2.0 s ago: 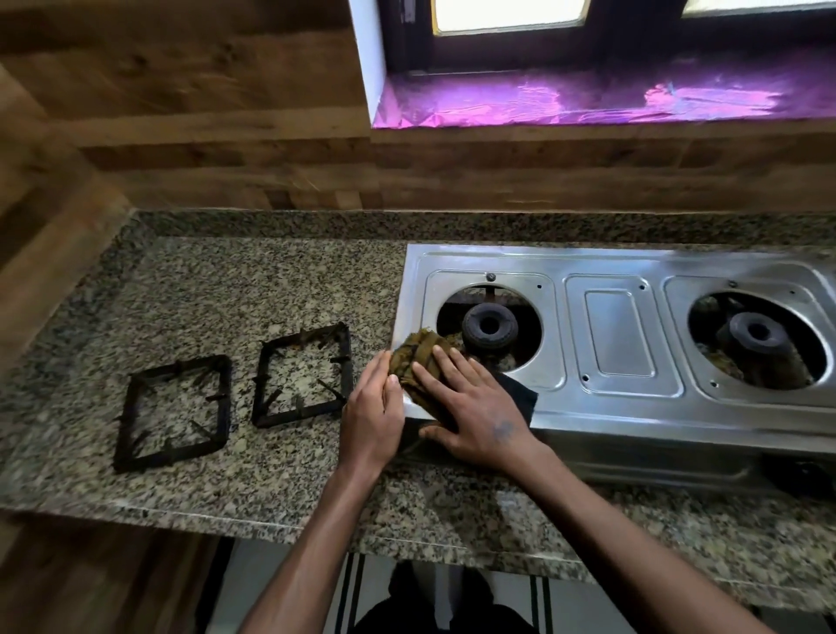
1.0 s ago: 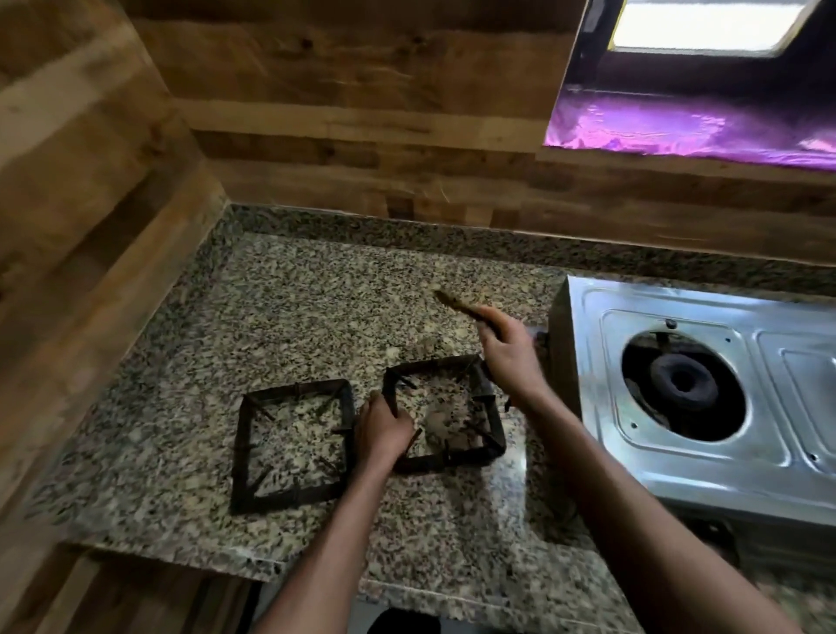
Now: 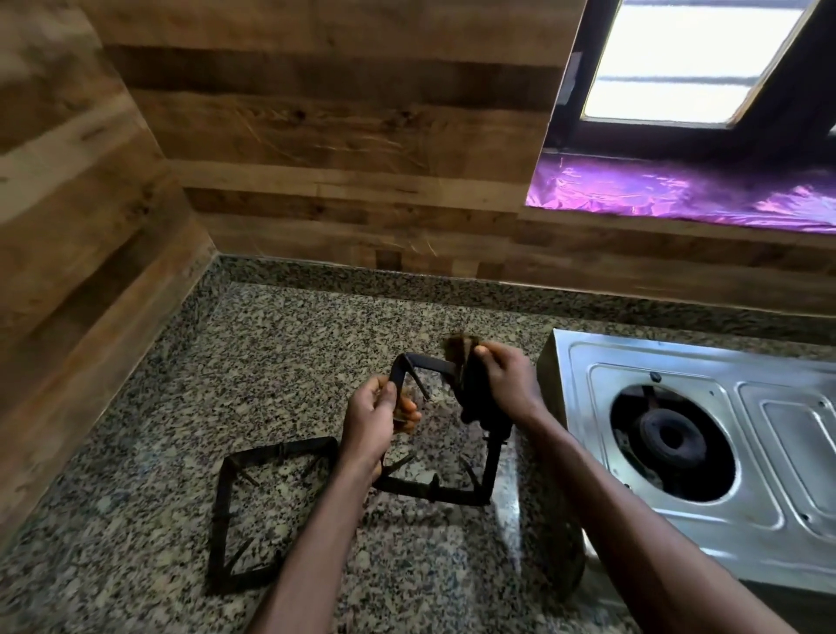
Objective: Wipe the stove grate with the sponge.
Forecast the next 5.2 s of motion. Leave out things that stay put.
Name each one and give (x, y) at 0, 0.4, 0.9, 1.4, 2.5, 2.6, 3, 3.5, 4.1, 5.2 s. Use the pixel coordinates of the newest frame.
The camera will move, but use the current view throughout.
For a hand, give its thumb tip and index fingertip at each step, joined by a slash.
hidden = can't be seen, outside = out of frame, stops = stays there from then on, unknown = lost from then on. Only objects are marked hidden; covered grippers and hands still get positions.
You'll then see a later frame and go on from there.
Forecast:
dark green and brown scouring sponge: (475, 382) (505, 359) (529, 362) (507, 363) (483, 388) (485, 388) (476, 390) (470, 394) (461, 371) (491, 387)
black square stove grate: (440, 429) (459, 416) (463, 435) (459, 422) (458, 433) (455, 432) (451, 434) (442, 421) (449, 428) (455, 435)
left hand: (388, 387)/(387, 384) (400, 374)/(416, 381) (394, 400)/(413, 406) (380, 403)/(401, 403) (425, 379)/(432, 392) (423, 379)/(429, 393) (421, 383)/(429, 397) (394, 381)/(404, 384) (397, 380)/(408, 381) (403, 390)/(415, 395)
right hand: (480, 348)/(467, 356) (514, 334)/(504, 328) (562, 335)/(534, 342) (504, 350)/(506, 344) (472, 386)/(451, 321) (469, 380)/(462, 335) (465, 377)/(459, 339) (472, 386)/(467, 338) (472, 396)/(444, 353) (495, 373)/(475, 354)

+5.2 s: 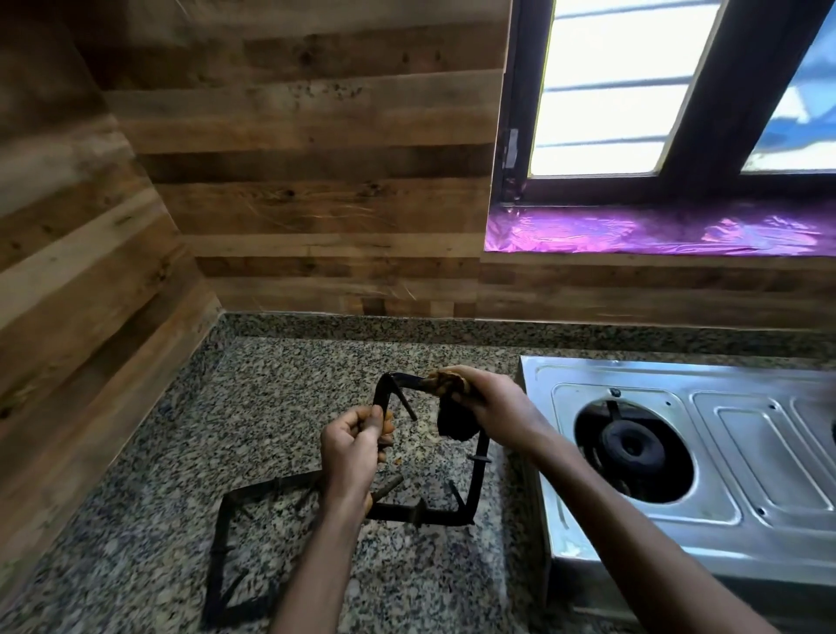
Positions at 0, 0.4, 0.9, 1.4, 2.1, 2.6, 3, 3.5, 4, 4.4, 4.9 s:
dark green and brown scouring sponge: (455, 405) (500, 352) (456, 410) (459, 389) (459, 386) (439, 386) (430, 394) (458, 384) (447, 391) (470, 382) (439, 405)
black square stove grate: (426, 451) (405, 452) (423, 450) (419, 443) (410, 436) (429, 446) (431, 460) (414, 449) (424, 444) (430, 447) (420, 431)
left hand: (376, 410)/(386, 415) (358, 412)/(365, 415) (374, 412)/(382, 412) (362, 413)/(373, 414) (344, 418)/(358, 419) (357, 412)/(362, 428) (398, 402)/(400, 419) (385, 408)/(395, 428) (396, 403)/(411, 422) (388, 404)/(401, 427) (390, 391)/(401, 419)
right hand: (457, 392)/(439, 376) (499, 331)/(493, 318) (446, 403)/(451, 376) (452, 390)/(461, 366) (459, 394)/(457, 379) (435, 401)/(433, 373) (432, 408)/(425, 376) (469, 399)/(456, 360) (442, 397)/(448, 372) (468, 391)/(476, 364) (436, 422)/(445, 397)

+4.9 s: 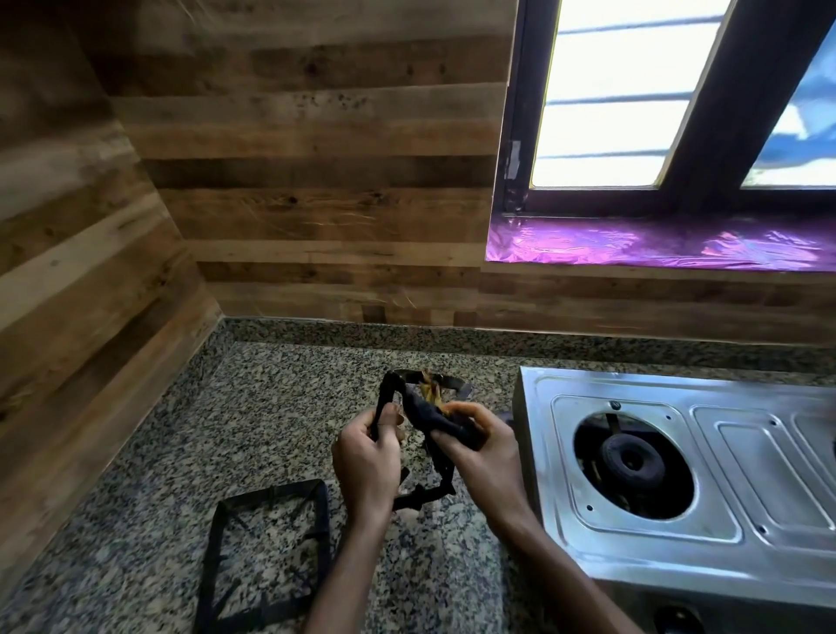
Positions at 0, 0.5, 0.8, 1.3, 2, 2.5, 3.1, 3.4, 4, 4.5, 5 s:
dark green and brown scouring sponge: (438, 416) (457, 392) (484, 386) (473, 401) (445, 400) (466, 399) (468, 418) (472, 425) (488, 441) (459, 466) (462, 464)
black square stove grate: (418, 442) (419, 444) (410, 453) (420, 442) (423, 462) (421, 455) (407, 447) (406, 456) (405, 437) (403, 427) (398, 417)
left hand: (388, 401)/(400, 429) (381, 404)/(396, 425) (367, 414)/(383, 429) (363, 412)/(382, 422) (369, 420)/(383, 430) (354, 414)/(372, 420) (340, 423)/(354, 424) (335, 432)/(350, 434) (331, 418)/(346, 422) (330, 414)/(349, 419) (328, 408)/(344, 413)
right hand: (434, 433)/(444, 408) (461, 403)/(450, 363) (490, 396)/(491, 370) (461, 402)/(463, 395) (444, 413)/(437, 391) (456, 420)/(448, 381) (475, 402)/(485, 388) (467, 430)/(472, 410) (473, 429)/(471, 421) (447, 454)/(451, 440) (446, 463)/(451, 448)

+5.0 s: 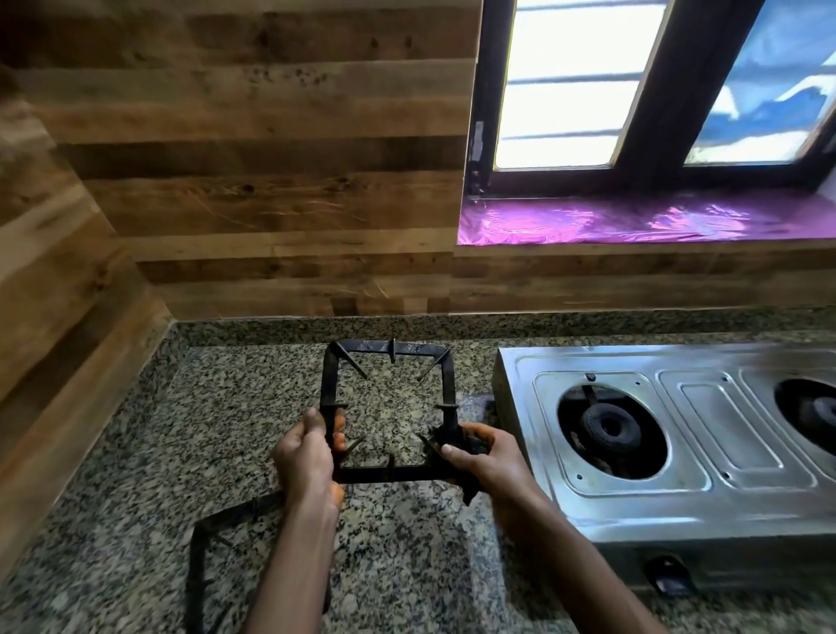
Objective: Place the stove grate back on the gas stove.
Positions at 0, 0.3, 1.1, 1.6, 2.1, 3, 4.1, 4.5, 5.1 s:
dark green and brown scouring sponge: (458, 451) (534, 439) outside outside outside outside outside outside (776, 486)
black square stove grate: (389, 412) (422, 399) outside outside outside outside outside outside outside
left hand: (314, 411)/(331, 413) (349, 399)/(368, 403) (743, 423)/(779, 439) outside (835, 379)/(832, 397) (819, 375)/(813, 375) outside outside (652, 516)/(643, 522)
right hand: (442, 452)/(445, 437) (530, 448)/(527, 409) outside outside outside outside outside outside (761, 468)/(736, 467)

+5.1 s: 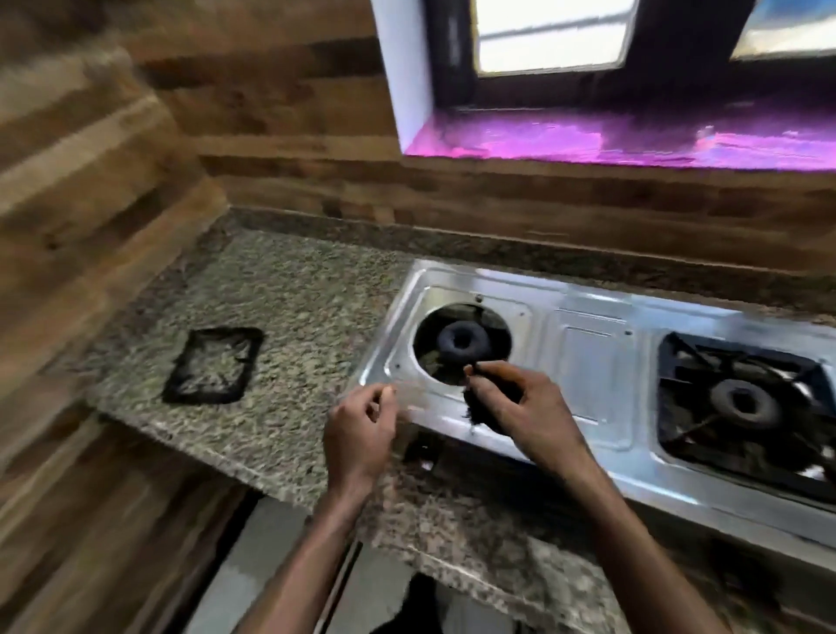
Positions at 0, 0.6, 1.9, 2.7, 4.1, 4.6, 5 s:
dark green and brown scouring sponge: (487, 399) (262, 365) (336, 330) (298, 335) (294, 280) (259, 281) (284, 287)
black square stove grate: (216, 365) (189, 355) (239, 360) (244, 372) (198, 297) (208, 306) (203, 308)
left hand: (386, 391)/(390, 398) (172, 373)/(172, 377) (242, 356)/(248, 345) (254, 365)/(263, 355) (212, 313)/(227, 303) (250, 287)/(260, 284) (249, 286)/(252, 281)
right hand: (472, 377)/(464, 374) (254, 351)/(253, 352) (330, 317)/(335, 309) (292, 341)/(288, 333) (276, 281)/(288, 264) (249, 292)/(245, 271) (269, 291)/(276, 276)

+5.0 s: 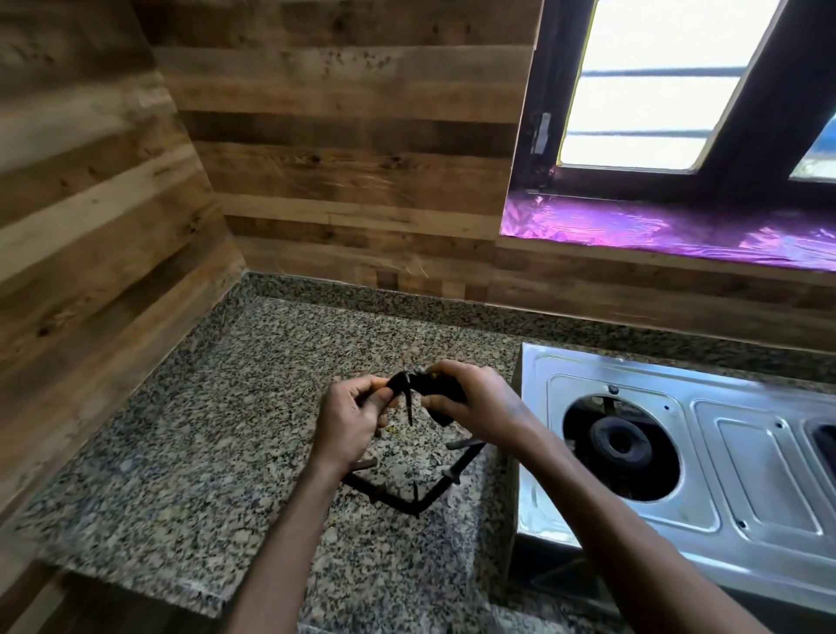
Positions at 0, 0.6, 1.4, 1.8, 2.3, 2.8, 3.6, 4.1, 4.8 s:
dark green and brown scouring sponge: (440, 392) (452, 402) (484, 395) (475, 390) (460, 422) (469, 439) (475, 374) (509, 372) (470, 421)
black square stove grate: (411, 443) (406, 451) (402, 445) (414, 445) (397, 434) (384, 432) (416, 447) (422, 440) (404, 438)
left hand: (387, 391)/(396, 385) (363, 394)/(367, 386) (341, 407)/(347, 403) (352, 409)/(359, 406) (332, 407)/(340, 406) (317, 415)/(325, 418) (359, 452)/(361, 464) (364, 454)/(372, 452) (344, 441)/(353, 439)
right hand: (423, 398)/(424, 377) (435, 404)/(425, 372) (475, 375)/(472, 371) (463, 376)/(462, 376) (438, 419)/(445, 408) (460, 432)/(457, 426) (458, 390)/(456, 371) (497, 360)/(495, 360) (450, 425)/(454, 416)

